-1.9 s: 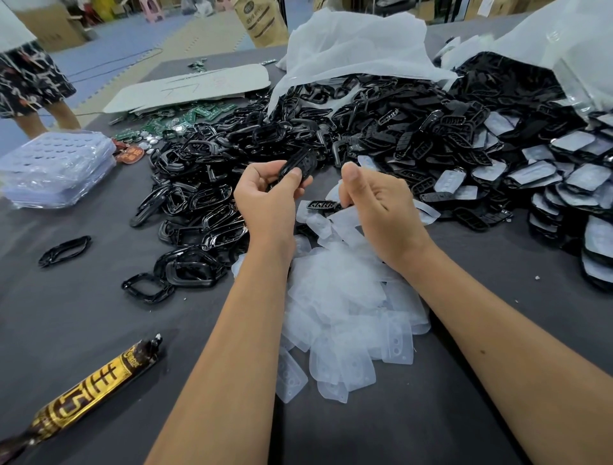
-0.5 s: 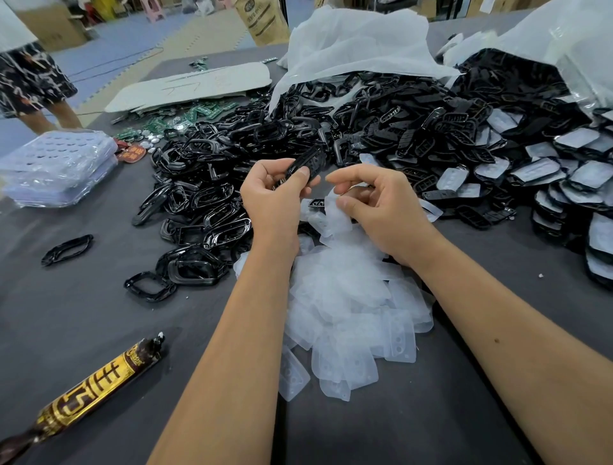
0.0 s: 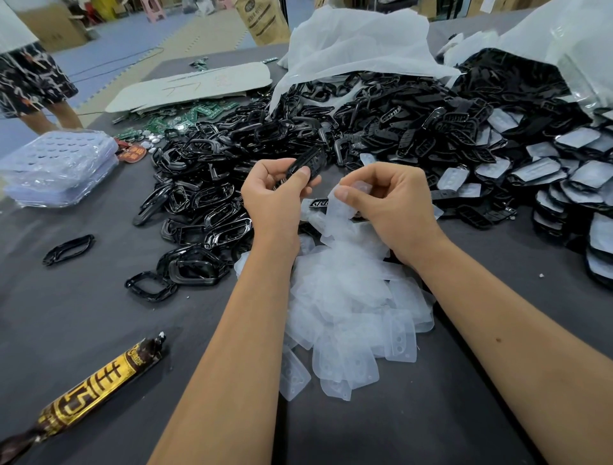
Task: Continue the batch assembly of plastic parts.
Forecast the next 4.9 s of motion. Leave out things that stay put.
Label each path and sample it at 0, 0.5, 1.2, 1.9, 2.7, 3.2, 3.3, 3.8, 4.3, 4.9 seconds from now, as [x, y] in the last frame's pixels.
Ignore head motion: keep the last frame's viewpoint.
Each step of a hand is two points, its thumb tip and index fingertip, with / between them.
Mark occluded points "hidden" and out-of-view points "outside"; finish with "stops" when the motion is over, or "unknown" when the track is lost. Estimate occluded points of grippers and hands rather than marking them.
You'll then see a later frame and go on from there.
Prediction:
black plastic key fob shell: [306, 164] [315, 166] [321, 170] [334, 180] [342, 184] [342, 185] [343, 185] [343, 186] [348, 186] [349, 187]
translucent silicone pad: [346, 199] [358, 174] [352, 165] [340, 186] [346, 186] [346, 187] [347, 187] [344, 189] [349, 188] [350, 188]
left hand: [305, 174]/[295, 168] [307, 178]/[303, 170] [314, 178]/[316, 161] [312, 164]/[340, 167] [345, 187]/[345, 173] [343, 185]/[344, 175] [342, 186]/[344, 176] [336, 185]/[342, 175] [338, 186]/[343, 177] [342, 188]/[345, 179]
right hand: [335, 191]/[343, 188] [365, 175]/[353, 163] [367, 159]/[359, 164] [352, 177]/[356, 180] [360, 169]/[368, 179] [357, 170]/[364, 182] [357, 170]/[366, 183] [354, 176]/[364, 187] [350, 189]/[357, 180] [364, 178]/[358, 180]

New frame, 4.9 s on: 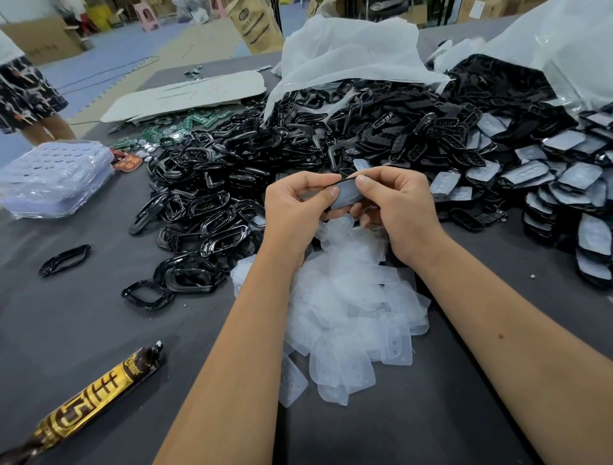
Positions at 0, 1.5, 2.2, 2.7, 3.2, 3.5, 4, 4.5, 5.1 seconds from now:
black plastic key fob shell: [343, 193] [340, 189] [338, 174] [333, 173] [334, 179] [332, 183] [340, 188] [350, 183] [532, 169]
translucent silicone pad: [344, 194] [340, 194] hidden hidden hidden hidden hidden hidden [534, 167]
left hand: [336, 194]/[339, 185] [333, 197]/[334, 182] [325, 184]/[329, 178] [322, 178]/[326, 177] [323, 182]/[317, 170] [323, 184]/[317, 174] [329, 188]/[327, 176] [340, 185]/[338, 173] [477, 180]/[520, 150]
right hand: [358, 183]/[351, 186] [359, 180]/[354, 174] [350, 181]/[345, 188] [350, 190]/[343, 175] [346, 201]/[343, 175] [343, 205]/[343, 175] [352, 196]/[349, 168] [362, 195]/[359, 175] [575, 171]/[539, 163]

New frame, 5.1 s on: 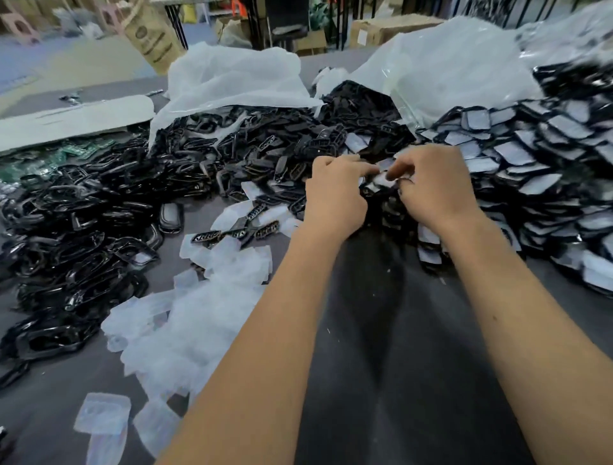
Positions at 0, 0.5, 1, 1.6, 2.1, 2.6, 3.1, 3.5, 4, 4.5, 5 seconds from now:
glossy black oval frame: hidden hidden hidden [179, 218] [219, 225] [197, 212] [204, 221] [200, 214] [208, 213] [210, 210] [215, 216]
black button insert: hidden hidden [250, 206] [239, 197] [232, 196] [242, 196] [233, 194] [226, 200] [218, 210] [218, 208] [222, 215]
left hand: [343, 193]/[372, 165] [240, 214]/[255, 197] [163, 238]/[159, 217] [181, 208]/[184, 202] [214, 210]/[220, 210] [193, 208]/[206, 218] [187, 214]/[179, 214] [184, 221]/[192, 208] [191, 223]/[200, 209] [206, 219]/[202, 211] [214, 215]/[212, 211]
right hand: [410, 179]/[386, 175] [302, 202]/[285, 201] [256, 207]/[253, 203] [241, 195]/[243, 200] [232, 203]/[234, 203] [240, 194]/[243, 198] [235, 200]/[234, 196] [235, 214]/[231, 192] [235, 216]/[228, 204] [230, 216]/[231, 196] [227, 207]/[230, 208]

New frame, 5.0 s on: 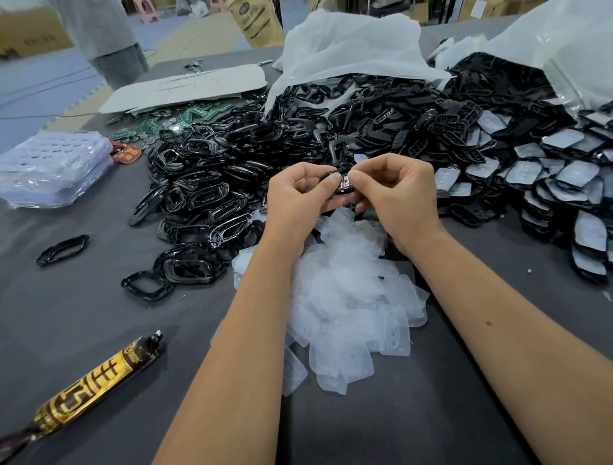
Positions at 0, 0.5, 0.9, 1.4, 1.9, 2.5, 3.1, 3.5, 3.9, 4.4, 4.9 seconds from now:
glossy black oval frame: [337, 182] [338, 179] [340, 176] [308, 166] [284, 160] [309, 178] [311, 167] [324, 175] [329, 177] [324, 186] [329, 187]
black button insert: [344, 182] [341, 179] [340, 177] [311, 166] [287, 160] [301, 163] [314, 167] [327, 175] [331, 177] hidden hidden
translucent silicone pad: hidden hidden hidden [338, 186] [330, 187] [334, 181] [363, 164] [366, 174] [367, 179] [339, 184] [335, 189]
left hand: [336, 181]/[334, 178] [334, 185]/[332, 177] [333, 184]/[333, 173] [306, 171]/[302, 165] [282, 164]/[275, 160] [322, 184]/[327, 169] [304, 181]/[306, 166] [317, 184]/[318, 172] [320, 186]/[325, 173] [313, 177]/[337, 177] [324, 182]/[339, 177]
right hand: [351, 175]/[354, 176] [347, 176]/[357, 177] [348, 177]/[354, 178] [329, 188]/[344, 178] [336, 188]/[339, 196] [345, 186]/[351, 177] [351, 178]/[358, 170] [345, 174]/[351, 174] [353, 178]/[355, 166] [344, 181]/[343, 173] [346, 186]/[351, 185]

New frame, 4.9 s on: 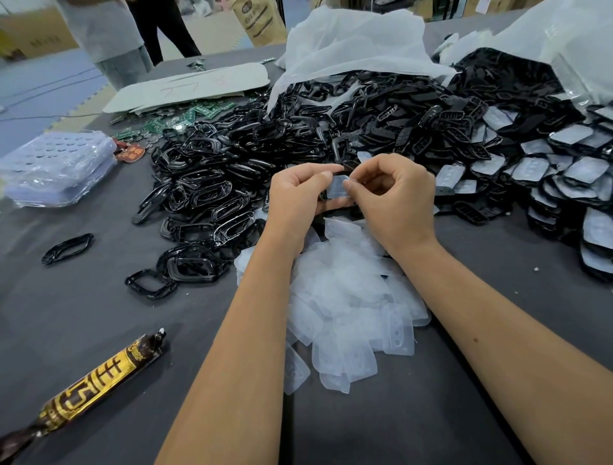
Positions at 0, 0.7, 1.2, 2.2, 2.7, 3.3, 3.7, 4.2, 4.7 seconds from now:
glossy black oval frame: [332, 185] [340, 185] [338, 184] [339, 186] [341, 185] [347, 181] [350, 181] [346, 182] [345, 183]
left hand: [326, 180]/[342, 174] [338, 184]/[341, 176] [338, 180]/[337, 173] [337, 187]/[342, 175] [338, 184]/[343, 175] [343, 183]/[346, 173] stops
right hand: [349, 183]/[354, 183] [351, 173]/[359, 177] [346, 173]/[352, 175] [351, 177]/[351, 179] [351, 174]/[361, 181] [350, 178]/[360, 177] [358, 176]/[361, 178] stops

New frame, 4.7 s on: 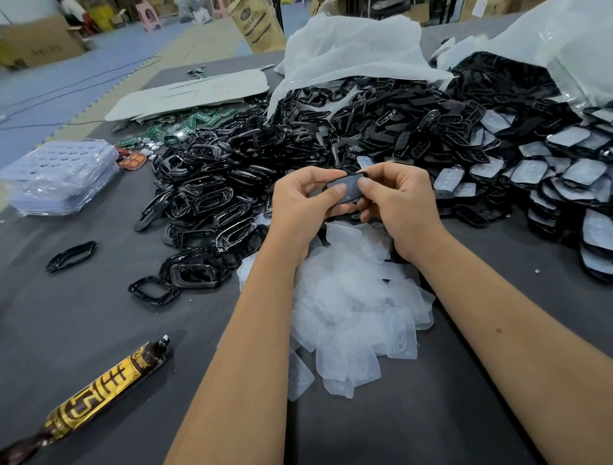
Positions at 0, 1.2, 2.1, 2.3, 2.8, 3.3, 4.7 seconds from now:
glossy black oval frame: [345, 188] [319, 179] [339, 172] [336, 173] [338, 179] [346, 182] hidden
black button insert: hidden [319, 179] [341, 173] [338, 174] [339, 180] [347, 185] hidden
left hand: [343, 192]/[343, 181] [302, 156]/[322, 179] [330, 177]/[334, 177] [330, 179]/[333, 177] [328, 183]/[337, 183] [335, 184]/[341, 183] [348, 177]/[352, 164]
right hand: [361, 183]/[355, 187] [338, 189]/[334, 178] [354, 187]/[354, 168] [351, 187]/[351, 174] [351, 192]/[356, 169] [357, 190]/[357, 164] [432, 182]/[403, 176]

